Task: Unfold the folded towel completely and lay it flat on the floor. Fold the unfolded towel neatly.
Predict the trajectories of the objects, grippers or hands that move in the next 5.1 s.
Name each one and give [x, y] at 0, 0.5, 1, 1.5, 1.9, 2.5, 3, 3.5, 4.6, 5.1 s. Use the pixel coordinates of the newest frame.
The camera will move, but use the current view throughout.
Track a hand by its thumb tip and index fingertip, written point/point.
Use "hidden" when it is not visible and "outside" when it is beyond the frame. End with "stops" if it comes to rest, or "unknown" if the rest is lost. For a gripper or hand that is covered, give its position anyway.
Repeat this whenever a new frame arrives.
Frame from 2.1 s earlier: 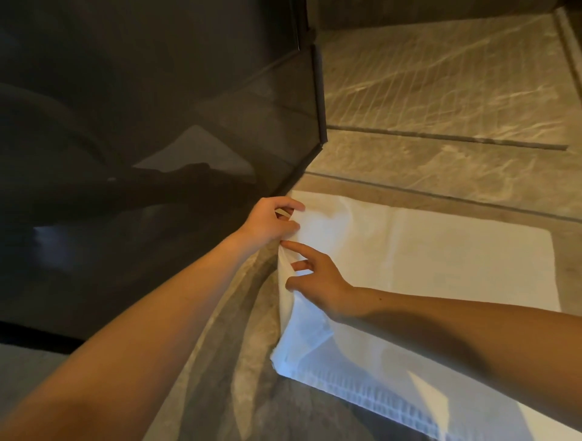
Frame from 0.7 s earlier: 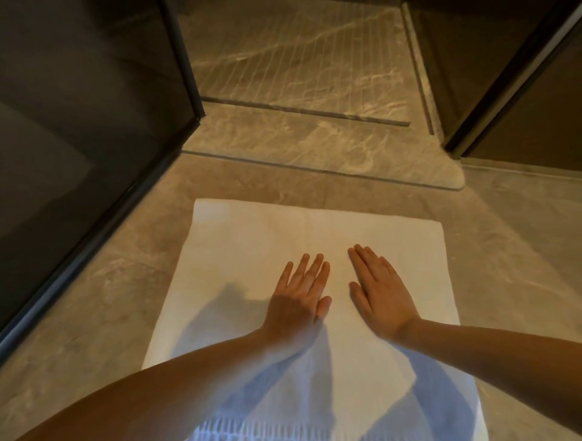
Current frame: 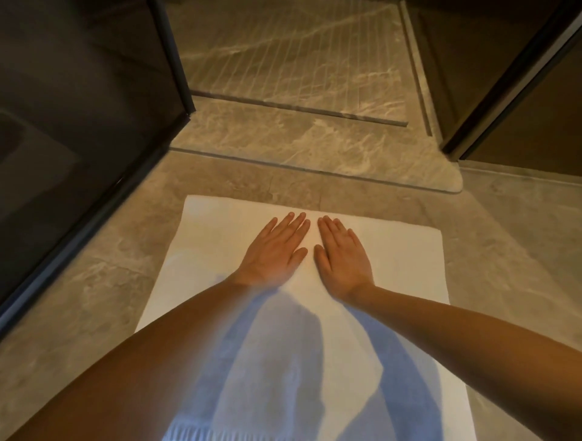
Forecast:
white towel: [307, 314] [307, 314] [306, 321] [325, 313] [330, 309] [375, 340] [383, 339] [428, 334] [438, 325] [436, 328]
left hand: [302, 247]/[305, 219] [238, 237]/[233, 207] [279, 276]/[294, 248] [297, 289]/[294, 255] [313, 283]/[332, 251] [348, 330]/[338, 281] [323, 353]/[350, 294] [385, 361]/[396, 298] [509, 312]/[536, 314] [509, 312]/[530, 313]
right hand: [318, 245]/[322, 219] [381, 263]/[392, 234] [323, 338]/[348, 286] [364, 303]/[359, 257] [353, 360]/[386, 295] [432, 360]/[408, 281] [421, 408]/[418, 334] [475, 382]/[465, 327] [551, 401]/[575, 402] [552, 397]/[562, 395]

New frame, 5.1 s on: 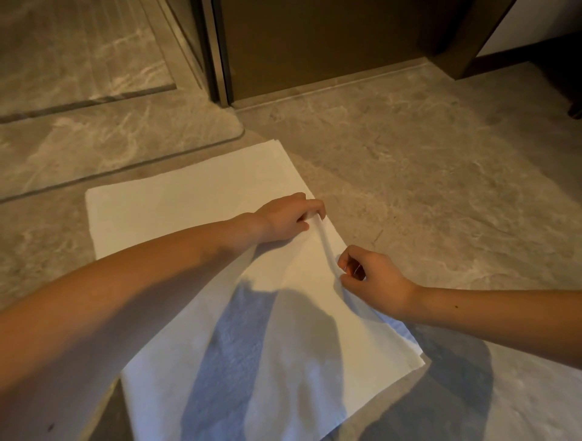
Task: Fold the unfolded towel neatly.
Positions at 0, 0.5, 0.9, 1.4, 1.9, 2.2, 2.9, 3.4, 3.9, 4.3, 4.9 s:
white towel: [241, 277] [242, 285] [238, 299] [188, 358] outside outside outside outside [39, 349] stops
left hand: [306, 223]/[320, 216] [312, 214]/[313, 214] [292, 218]/[299, 197] [177, 214]/[192, 173] outside outside outside outside [82, 302]/[71, 266] [118, 285]/[110, 250] outside
right hand: [344, 276]/[343, 272] [338, 274]/[314, 262] [325, 280]/[302, 245] [208, 304]/[168, 256] outside outside outside outside [97, 276]/[92, 244] [145, 263]/[145, 233] outside

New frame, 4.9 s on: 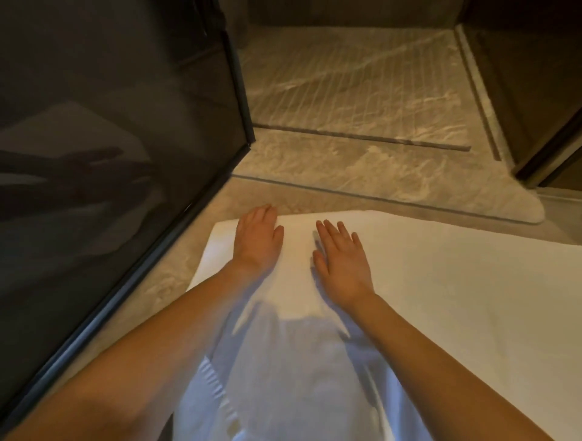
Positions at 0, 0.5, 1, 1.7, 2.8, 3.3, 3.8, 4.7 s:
white towel: [382, 327] [363, 323] [355, 318] [356, 314] [365, 314] [370, 320] [370, 320] [354, 352]
left hand: [279, 225]/[275, 207] [228, 212]/[221, 226] [232, 221]/[231, 222] [230, 224]/[240, 200] [250, 215]/[249, 189] [280, 229]/[280, 206] [272, 278]/[276, 250] [219, 336]/[198, 353]
right hand: [317, 250]/[320, 222] [300, 255]/[300, 230] [300, 255]/[300, 230] [300, 255]/[300, 230] [300, 254]/[299, 230] [308, 250]/[317, 224] [305, 251]/[316, 225] [266, 329]/[269, 293]

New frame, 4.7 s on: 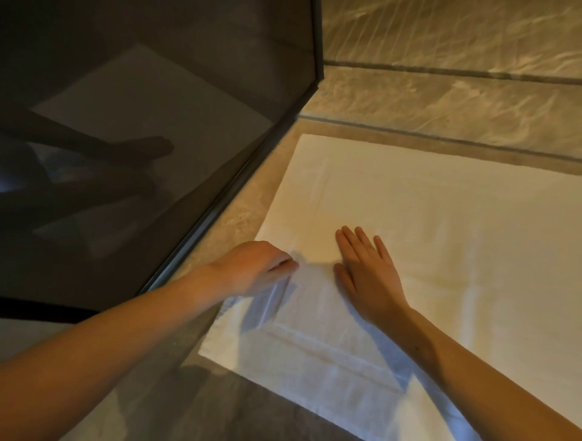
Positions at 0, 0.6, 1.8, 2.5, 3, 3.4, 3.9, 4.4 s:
white towel: [441, 282] [460, 282] stops
left hand: [298, 262]/[278, 276] [377, 181]/[382, 154] [424, 233]/[426, 206] [317, 207]/[315, 182] [317, 207]/[314, 182] [317, 207]/[315, 183] [391, 260]/[392, 231] [289, 251]/[288, 222]
right hand: [339, 262]/[341, 231] [385, 177]/[390, 154] [466, 189]/[481, 168] [466, 190]/[482, 169] [330, 211]/[341, 187] [408, 244]/[419, 217] [413, 246]/[424, 218] [415, 246]/[425, 219]

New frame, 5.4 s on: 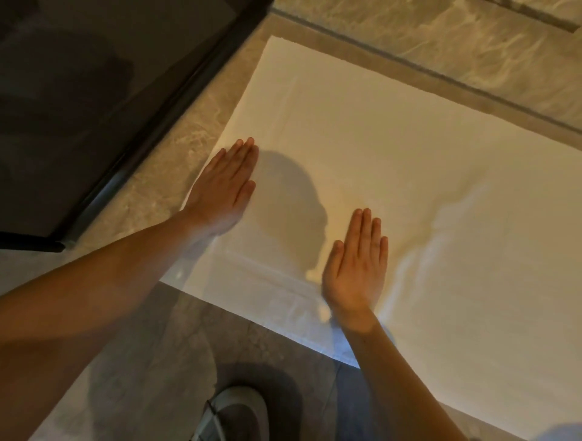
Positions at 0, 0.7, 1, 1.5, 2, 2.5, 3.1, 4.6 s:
left hand: [250, 180]/[252, 148] [223, 247]/[226, 211] [211, 245]/[210, 208] [227, 224]/[223, 198] [421, 128]/[436, 97] [420, 132]/[433, 104] [418, 135]/[432, 105] [351, 185]/[362, 157]
right hand: [345, 243]/[364, 214] [344, 244]/[364, 214] [343, 244]/[363, 215] [343, 240]/[362, 213] [450, 150]/[470, 125] [435, 135]/[450, 111] [444, 136]/[460, 115] [426, 192]/[448, 169]

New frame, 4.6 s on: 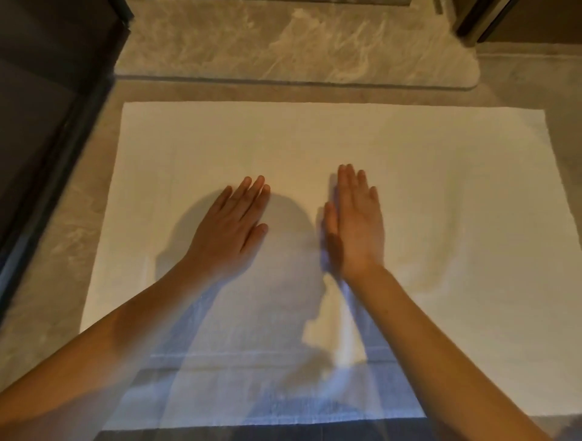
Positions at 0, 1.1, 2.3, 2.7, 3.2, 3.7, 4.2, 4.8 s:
left hand: [262, 222]/[264, 188] [293, 285]/[300, 249] [294, 293]/[301, 253] [290, 330]/[300, 290] [293, 332]/[301, 288] [392, 310]/[399, 263] [416, 322]/[426, 277] [415, 323]/[426, 277]
right hand: [334, 203]/[347, 171] [412, 241]/[425, 212] [411, 304]/[427, 270] [292, 324]/[304, 282] [424, 329]/[433, 291] [421, 329]/[433, 290] [447, 328]/[460, 291] [562, 336]/outside

